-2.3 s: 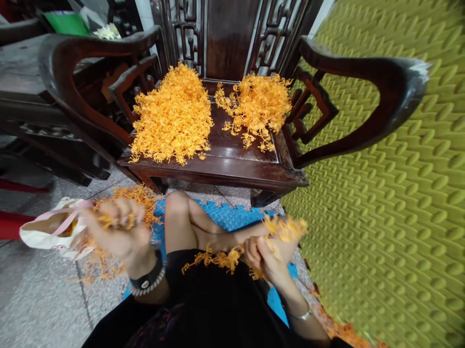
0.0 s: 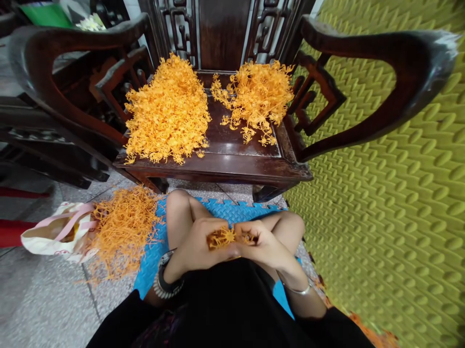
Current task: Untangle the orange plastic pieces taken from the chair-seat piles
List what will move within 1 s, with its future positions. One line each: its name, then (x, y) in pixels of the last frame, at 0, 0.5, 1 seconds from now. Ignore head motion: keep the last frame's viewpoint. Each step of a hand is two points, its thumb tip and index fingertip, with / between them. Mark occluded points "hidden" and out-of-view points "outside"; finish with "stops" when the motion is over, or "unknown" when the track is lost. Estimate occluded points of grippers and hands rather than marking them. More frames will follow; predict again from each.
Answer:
handful of small orange plastic pieces: (217, 239) (146, 225) (97, 216)
right hand: (227, 245)/(243, 247) (251, 233)/(263, 256) (246, 206)/(251, 225)

